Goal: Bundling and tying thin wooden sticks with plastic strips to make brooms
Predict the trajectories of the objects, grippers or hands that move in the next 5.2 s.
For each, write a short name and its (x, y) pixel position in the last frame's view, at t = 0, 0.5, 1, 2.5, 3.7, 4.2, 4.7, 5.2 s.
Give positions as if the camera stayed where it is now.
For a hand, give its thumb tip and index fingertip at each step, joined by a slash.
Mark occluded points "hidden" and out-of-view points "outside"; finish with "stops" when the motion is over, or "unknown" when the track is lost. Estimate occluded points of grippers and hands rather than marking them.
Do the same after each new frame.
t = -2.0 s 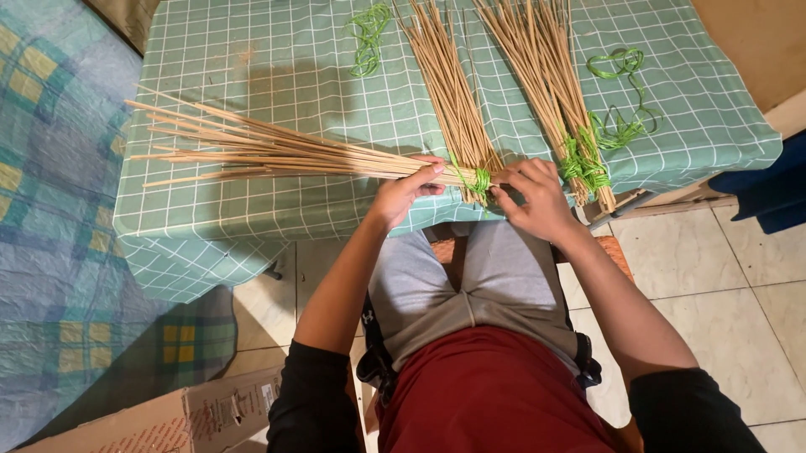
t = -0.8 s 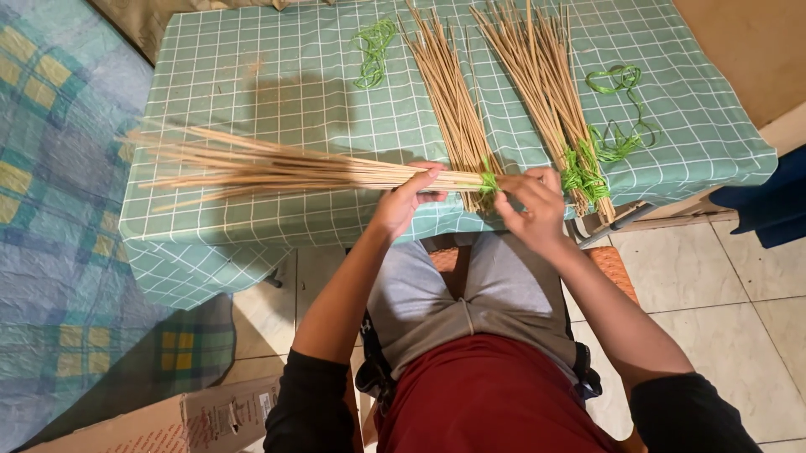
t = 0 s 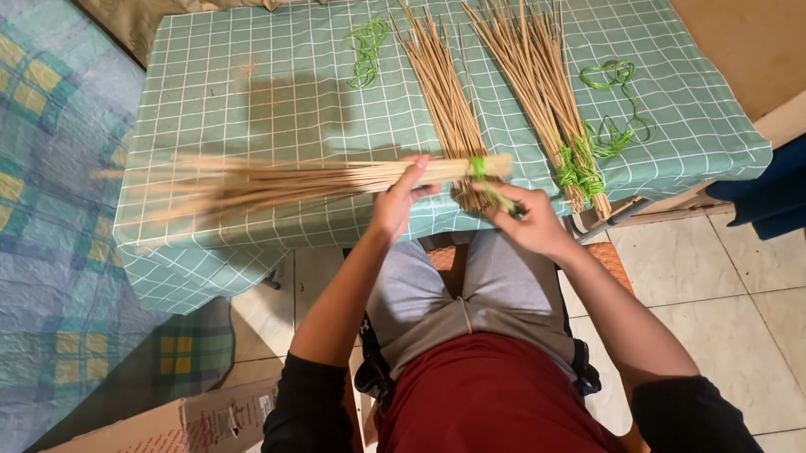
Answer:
bundle of long thin sticks: (325, 180) (332, 155) (330, 170) (318, 168) (325, 169) (301, 159) (290, 160) (309, 164)
green plastic strip: (479, 170) (477, 196) (461, 170) (460, 168) (462, 142) (474, 189) (573, 176) (647, 65)
left hand: (419, 163)/(429, 157) (416, 170)/(427, 168) (387, 158)/(397, 155) (388, 158)/(400, 153) (372, 149)/(380, 143) (418, 171)/(428, 167) (378, 156)/(385, 153) (384, 166)/(392, 164)
right hand: (494, 211)/(482, 195) (536, 166)/(526, 145) (518, 217)/(510, 216) (527, 226)/(508, 211) (525, 215)/(509, 220) (463, 227)/(442, 173) (555, 189)/(564, 183) (640, 62)/(663, 40)

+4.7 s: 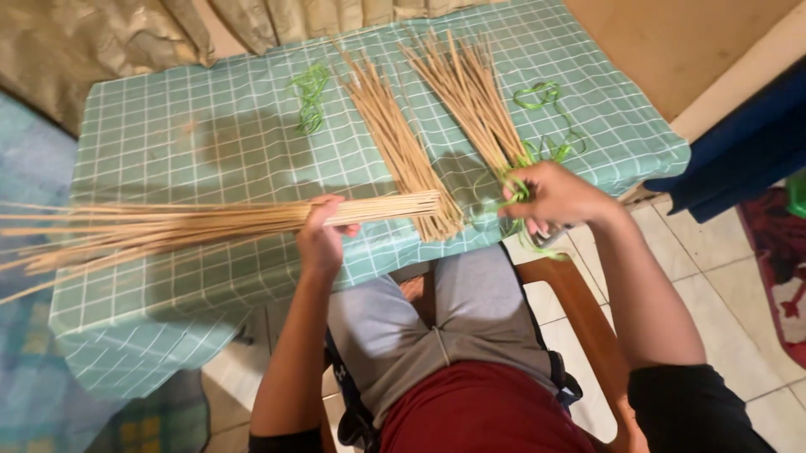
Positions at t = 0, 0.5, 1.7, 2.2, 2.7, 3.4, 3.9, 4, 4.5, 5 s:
bundle of long thin sticks: (239, 219) (261, 220) (372, 104) (396, 137) (405, 140) hidden hidden hidden hidden hidden
green plastic strip: (518, 199) (563, 90) (532, 97) stops
bundle of long wooden sticks: (466, 111) (466, 111) (466, 111) (466, 111) (464, 106) (469, 59) (296, 187) (298, 218) (285, 256) (294, 255)
green plastic strip: (515, 190) (515, 190) (515, 190) (515, 190) (517, 183) (518, 173) (455, 239) (453, 241) (449, 214) (455, 215)
left hand: (330, 203)/(338, 198) (338, 211)/(347, 207) (401, 187)/(406, 180) (381, 200)/(381, 192) (365, 200)/(368, 194) (365, 199)/(370, 197) (408, 223)/(419, 202) (412, 218)/(427, 229) (413, 211)/(431, 220) (404, 208)/(422, 216)
right hand: (503, 213)/(510, 207) (559, 87)/(574, 66) (439, 208)/(441, 161) (421, 180)/(436, 152) (502, 182)/(516, 165) (508, 181)/(531, 164) (458, 248)/(469, 230) (451, 246)/(456, 229) (466, 217)/(468, 210) (464, 236)/(462, 225)

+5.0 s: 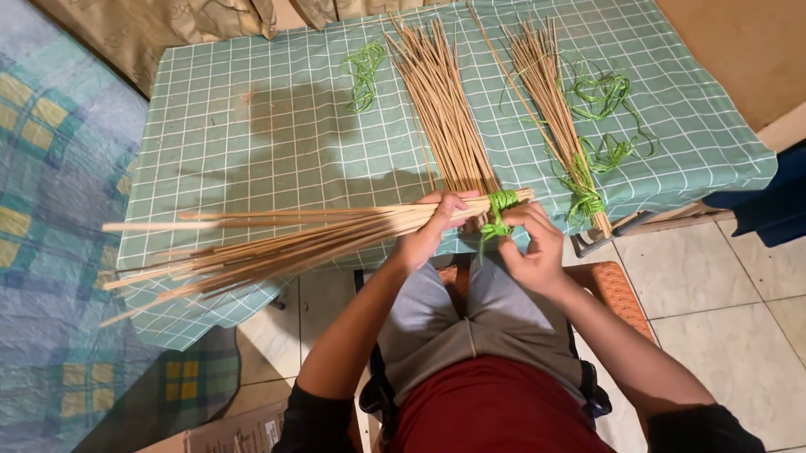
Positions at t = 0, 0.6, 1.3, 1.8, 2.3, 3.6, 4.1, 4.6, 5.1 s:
bundle of long wooden sticks: (334, 233) (338, 206) (341, 207) (322, 194) (309, 193) (476, 111) (479, 116) (483, 120) hidden
green plastic strip: (500, 211) (476, 200) (500, 228) (522, 205) (707, 72) (584, 122) stops
bundle of shorter thin sticks: (558, 121) (558, 121) (558, 121) (558, 121) (558, 121) (558, 121) (558, 121) (557, 117) (590, 90)
green plastic strip: (587, 200) (587, 200) (587, 200) (587, 200) (587, 200) (587, 200) (587, 200) (586, 191) (610, 170)
left hand: (448, 199)/(465, 209) (410, 181)/(425, 195) (452, 207)/(466, 220) (407, 185)/(423, 199) (386, 177)/(398, 186) (434, 170)/(428, 160) (445, 170)/(452, 161) (418, 180)/(437, 180) (425, 189)/(439, 184)
right hand: (507, 235)/(506, 223) (536, 202)/(523, 193) (499, 241)/(500, 220) (530, 215)/(530, 202) (688, 92)/(702, 78) (499, 181)/(503, 171) (494, 159)/(505, 136) (565, 204)/(599, 186) (599, 183)/(593, 186)

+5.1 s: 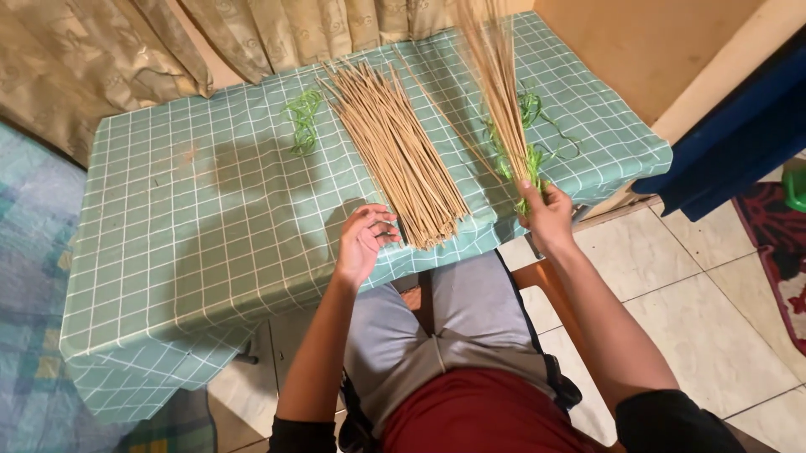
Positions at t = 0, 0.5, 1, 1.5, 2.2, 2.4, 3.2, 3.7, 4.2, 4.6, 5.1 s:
bundle of shorter thin sticks: (502, 107) (412, 125) (303, 219) (295, 231) (301, 229) (301, 229) (297, 227) (292, 233) (300, 227) (309, 231) (293, 230)
green plastic strip: (529, 174) (478, 201) (413, 222) (405, 213) (410, 207) (408, 206) (424, 216) (434, 215) (421, 204) (449, 217) (598, 98)
left hand: (369, 215)/(383, 208) (379, 211)/(387, 205) (379, 210)/(384, 213) (378, 207)/(380, 214) (365, 202)/(374, 204) (364, 202)/(372, 204) (359, 203)/(370, 205) (361, 204)/(375, 206) (352, 205)/(355, 205) (368, 210)/(377, 212) (339, 203)/(348, 204)
right hand: (525, 186)/(521, 189) (470, 211)/(480, 185) (426, 240)/(424, 204) (426, 216)/(426, 199) (433, 210)/(431, 202) (432, 210)/(432, 201) (451, 234)/(441, 223) (464, 249)/(440, 225) (442, 219)/(453, 162) (442, 231)/(438, 213) (586, 111)/(595, 101)

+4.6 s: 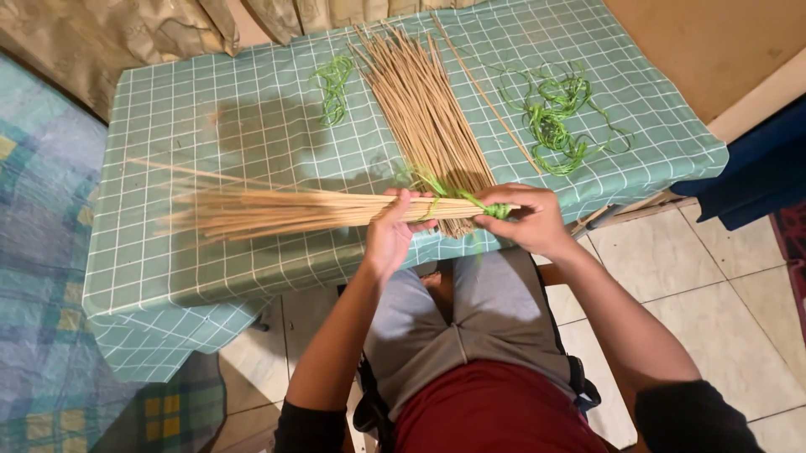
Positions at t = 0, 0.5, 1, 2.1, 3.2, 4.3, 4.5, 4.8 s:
bundle of shorter thin sticks: (340, 210) (324, 208) (349, 189) (443, 142) (458, 139) hidden hidden hidden
green plastic strip: (495, 210) (672, 92) (575, 119) stops
left hand: (402, 193)/(411, 196) (371, 182)/(380, 184) (424, 200)/(432, 201) (411, 157)/(411, 155) (445, 216)/(456, 210) (442, 186)/(454, 179) (447, 190)/(470, 187) (438, 187)/(450, 202)
right hand: (481, 223)/(479, 203) (655, 105)/(667, 94) (473, 224)/(469, 177) (464, 171)/(470, 172) (469, 238)/(470, 243) (464, 248)/(471, 245) (462, 259)/(470, 252) (459, 263)/(469, 245)

